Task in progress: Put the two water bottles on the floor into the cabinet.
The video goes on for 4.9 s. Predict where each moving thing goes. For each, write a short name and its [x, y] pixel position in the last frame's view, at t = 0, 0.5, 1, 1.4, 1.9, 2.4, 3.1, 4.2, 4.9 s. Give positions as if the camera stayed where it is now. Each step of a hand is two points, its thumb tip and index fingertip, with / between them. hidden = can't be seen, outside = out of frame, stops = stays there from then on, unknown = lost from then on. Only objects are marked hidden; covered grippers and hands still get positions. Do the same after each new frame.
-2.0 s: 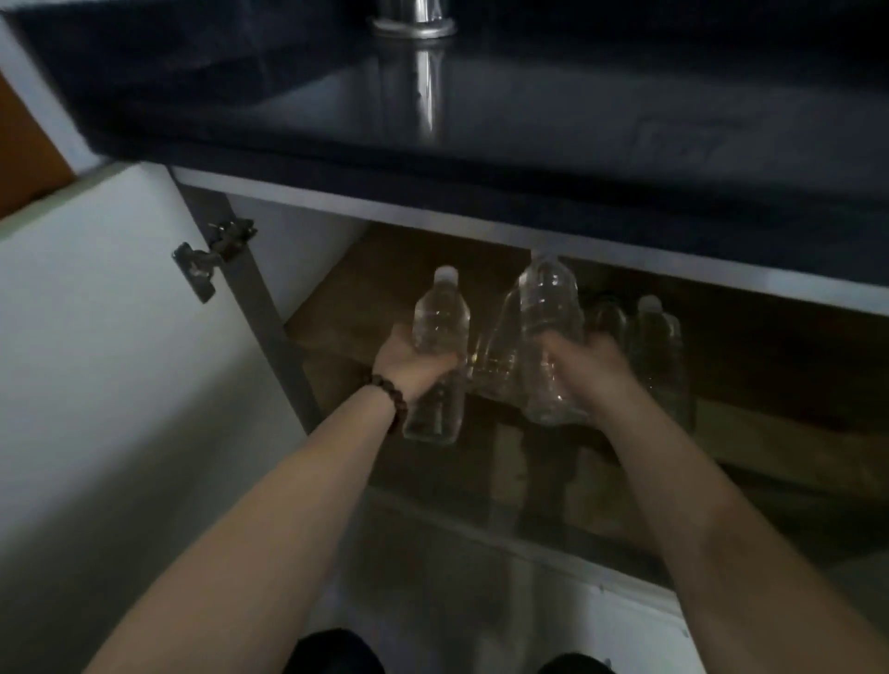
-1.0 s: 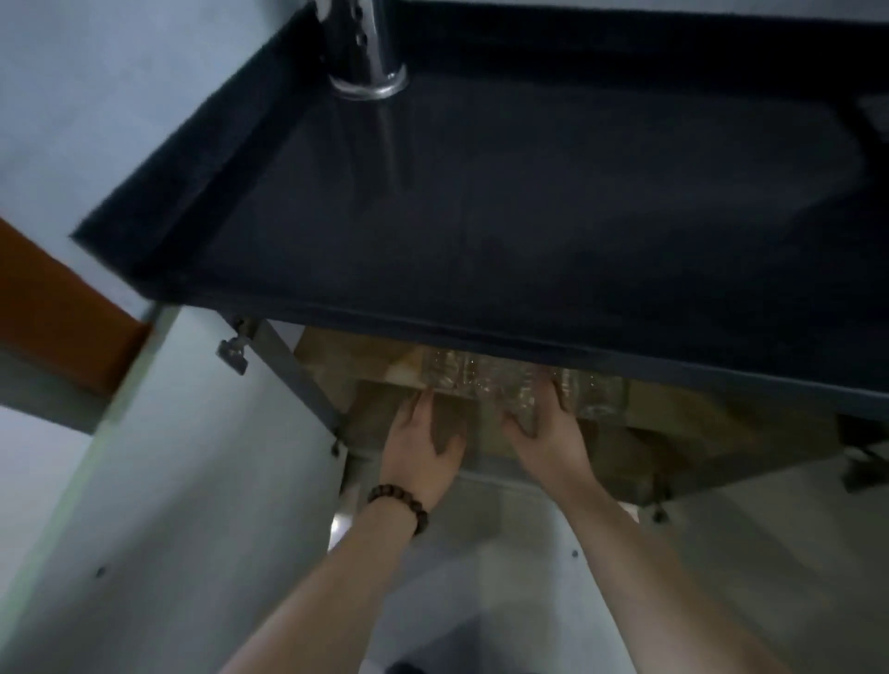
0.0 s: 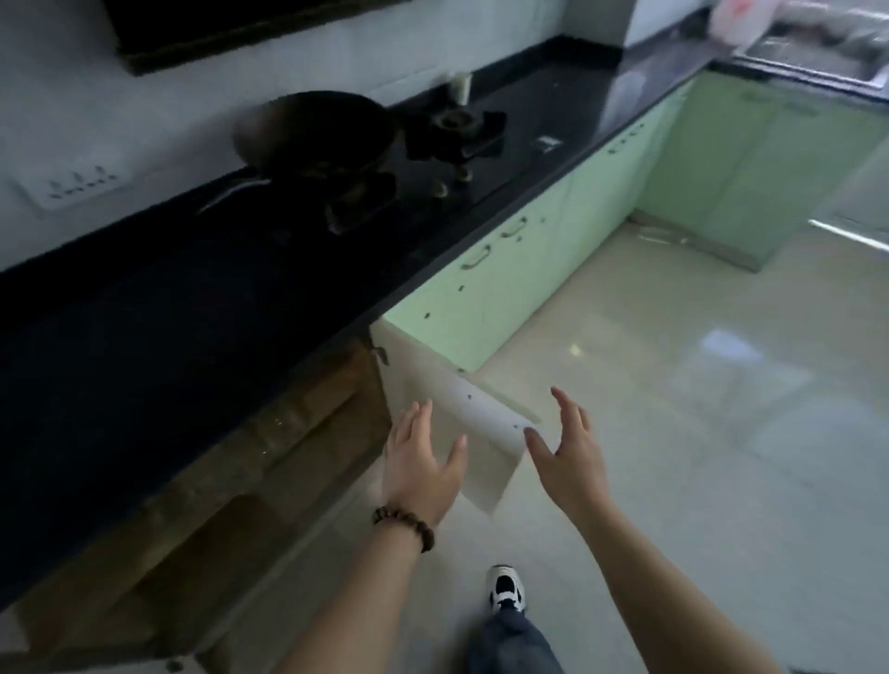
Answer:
clear water bottle with white cap: [661, 236] [661, 236] [661, 236] [661, 236] [661, 236] [661, 236] [661, 236] [707, 185] [826, 59]
left hand: [461, 433]/[426, 395] [706, 371]/[670, 334] [802, 273]/[765, 251] [760, 202]/[740, 184] [761, 133]/[746, 121] [771, 117]/[758, 111] [685, 211]/[681, 207] [709, 193]/[701, 187] [841, 62]/[819, 63]
right hand: [528, 427]/[552, 385] [779, 407]/[813, 390] [864, 307]/[886, 295] [807, 219]/[823, 210] [803, 152]/[817, 148] [806, 124]/[815, 123] [718, 211]/[725, 210] [731, 191]/[738, 189] [861, 76]/[873, 73]

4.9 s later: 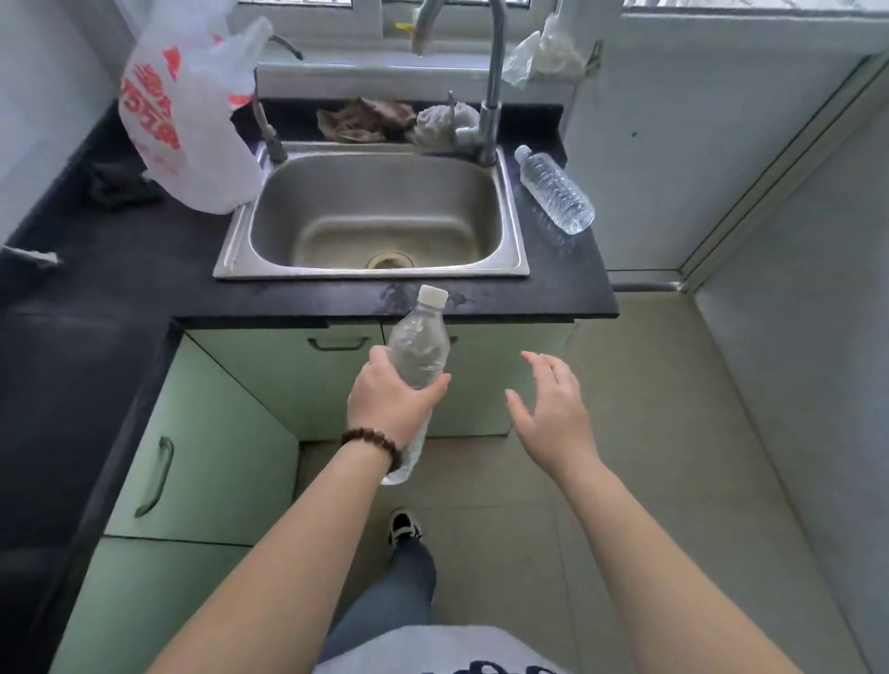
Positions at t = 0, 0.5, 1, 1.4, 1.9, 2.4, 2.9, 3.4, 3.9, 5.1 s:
clear water bottle with white cap: [413, 385] [447, 216] [459, 170] [468, 194] [447, 363] outside hidden hidden hidden hidden
ribbed clear water bottle: [556, 190] [556, 190] [543, 177] [551, 187] [467, 255] outside hidden hidden hidden hidden
left hand: [449, 373]/[404, 365] [475, 205]/[438, 208] [482, 165]/[450, 172] [484, 180]/[449, 191] [444, 325]/[420, 369] outside unknown
right hand: [510, 392]/[526, 355] [554, 223]/[569, 197] [529, 194]/[561, 155] [543, 188]/[562, 158] [464, 277]/[444, 221] outside unknown

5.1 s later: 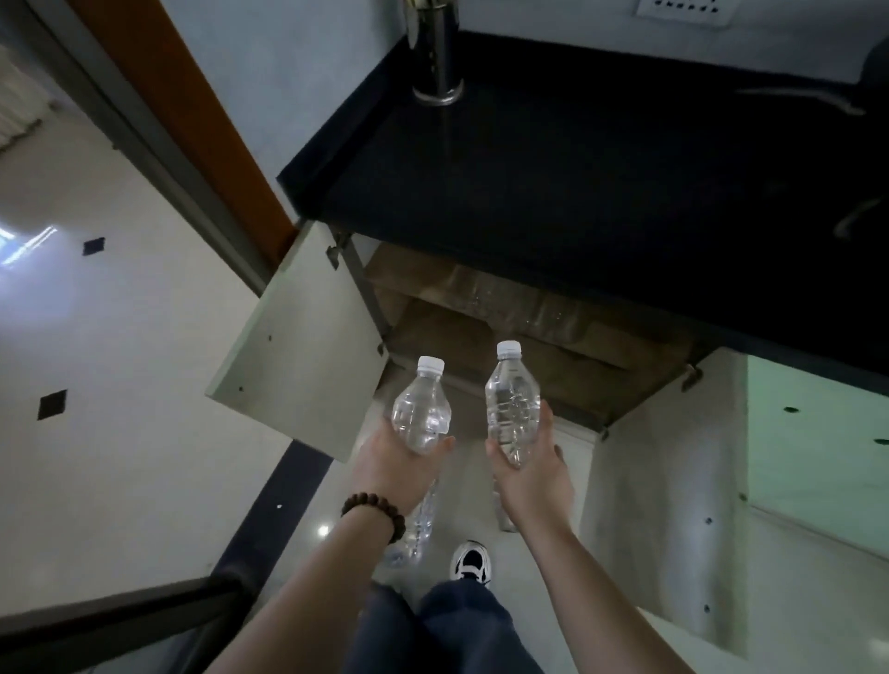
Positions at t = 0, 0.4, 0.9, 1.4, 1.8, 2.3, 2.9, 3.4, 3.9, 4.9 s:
clear water bottle with white cap: [463, 285] [463, 285] [463, 285] [463, 285] [463, 285] [466, 282] [484, 283] [523, 290] stops
clear water bottle with white cap: hidden [492, 296] [492, 296] [492, 296] [492, 296] [492, 296] [492, 296] [492, 296] [492, 296] [594, 321]
clear water bottle with white cap: [418, 452] [467, 386] [539, 311] [558, 304] [547, 301] [546, 295] [562, 298] [606, 310] [636, 319] [635, 328]
ribbed clear water bottle: [513, 428] [564, 395] [592, 332] [584, 323] [578, 319] [626, 366] stops
clear water bottle with white cap: hidden hidden [472, 322] [472, 322] [472, 322] [472, 322] [472, 322] [526, 317] [535, 314] [543, 303]
left hand: [450, 435]/[408, 433] [489, 383]/[467, 386] [562, 299]/[552, 292] [586, 299]/[578, 288] [563, 281]/[559, 285] [479, 315]/[471, 279] [497, 319]/[493, 283] [540, 328]/[537, 289] [540, 328]/[536, 290] [524, 324]/[528, 286]
right hand: [491, 436]/[544, 398] [544, 391]/[590, 381] [580, 326]/[608, 320] [581, 318]/[589, 322] [570, 313]/[587, 306] [529, 307]/[544, 288] [550, 315]/[562, 298] [595, 329]/[609, 310] [625, 332]/[636, 318] [593, 334]/[612, 315]

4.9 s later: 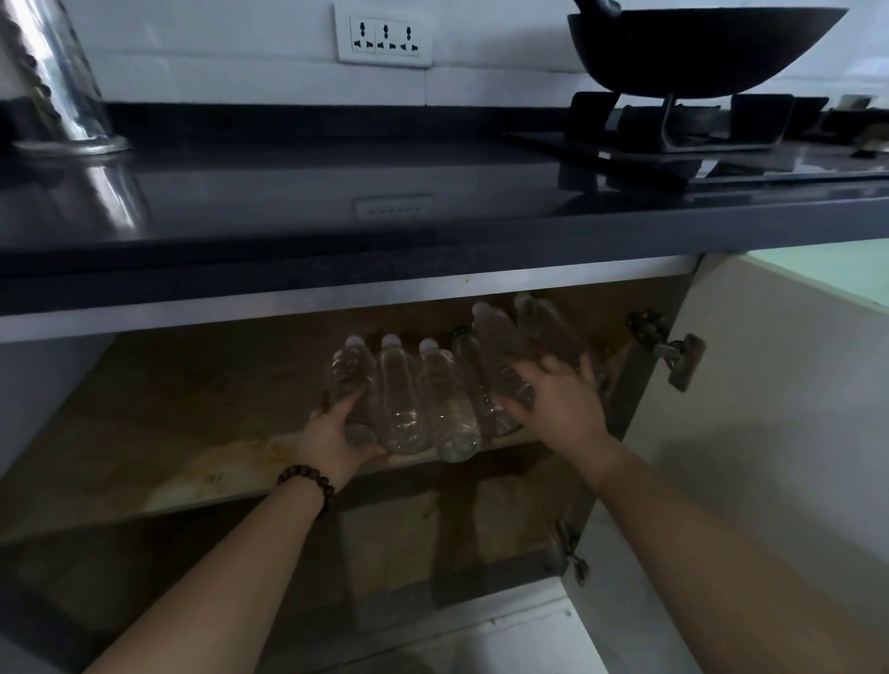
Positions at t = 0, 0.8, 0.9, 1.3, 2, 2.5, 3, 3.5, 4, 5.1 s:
clear water bottle with white cap: [356, 391] [381, 392] [381, 392] [341, 391] [395, 386] [394, 377] [396, 376] [399, 376] [401, 373] [389, 370]
clear water bottle with white cap: [400, 396] [467, 355] [466, 357] [465, 349] stops
clear water bottle with white cap: [447, 402] [439, 377] [440, 395] [442, 402] [445, 394] [442, 385] [443, 385] [444, 386] [444, 385] [438, 382]
left hand: [388, 445]/[363, 382] [507, 417]/[476, 330] [495, 423]/[454, 325] [409, 445]/[375, 390] [462, 444]/[429, 389] [456, 428]/[427, 376] [453, 427]/[426, 378] [456, 427]/[424, 379] [459, 427]/[424, 351] [455, 426]/[437, 364]
right hand: [501, 394]/[506, 356] [508, 388]/[514, 357] [505, 388]/[512, 355] [483, 416]/[498, 349] [476, 432]/[483, 353] [475, 446]/[531, 389] [487, 447]/[533, 409] [530, 432]/[584, 404] [516, 410]/[591, 376] [455, 395]/[476, 347]

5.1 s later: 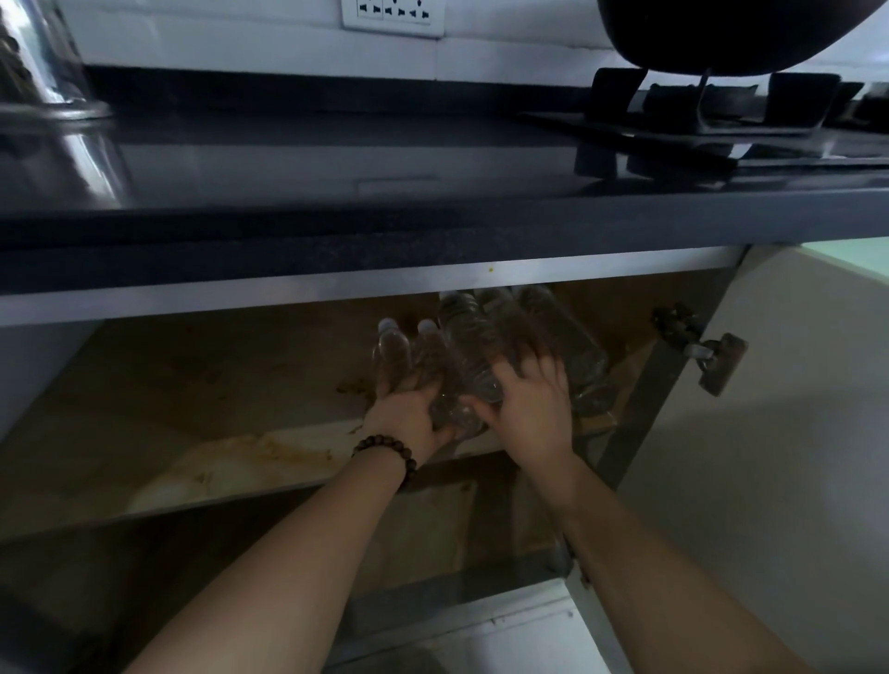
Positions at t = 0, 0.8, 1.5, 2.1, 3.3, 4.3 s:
pale green cabinet door: outside outside outside outside outside [3, 646]
pale green cabinet door: [771, 452] [771, 452] [771, 452] [771, 452] [771, 452] [823, 595]
left hand: [463, 425]/[445, 359] [468, 408]/[438, 342] [434, 413]/[373, 357] unknown
right hand: [465, 393]/[488, 341] [491, 373]/[520, 317] [529, 404]/[551, 355] unknown

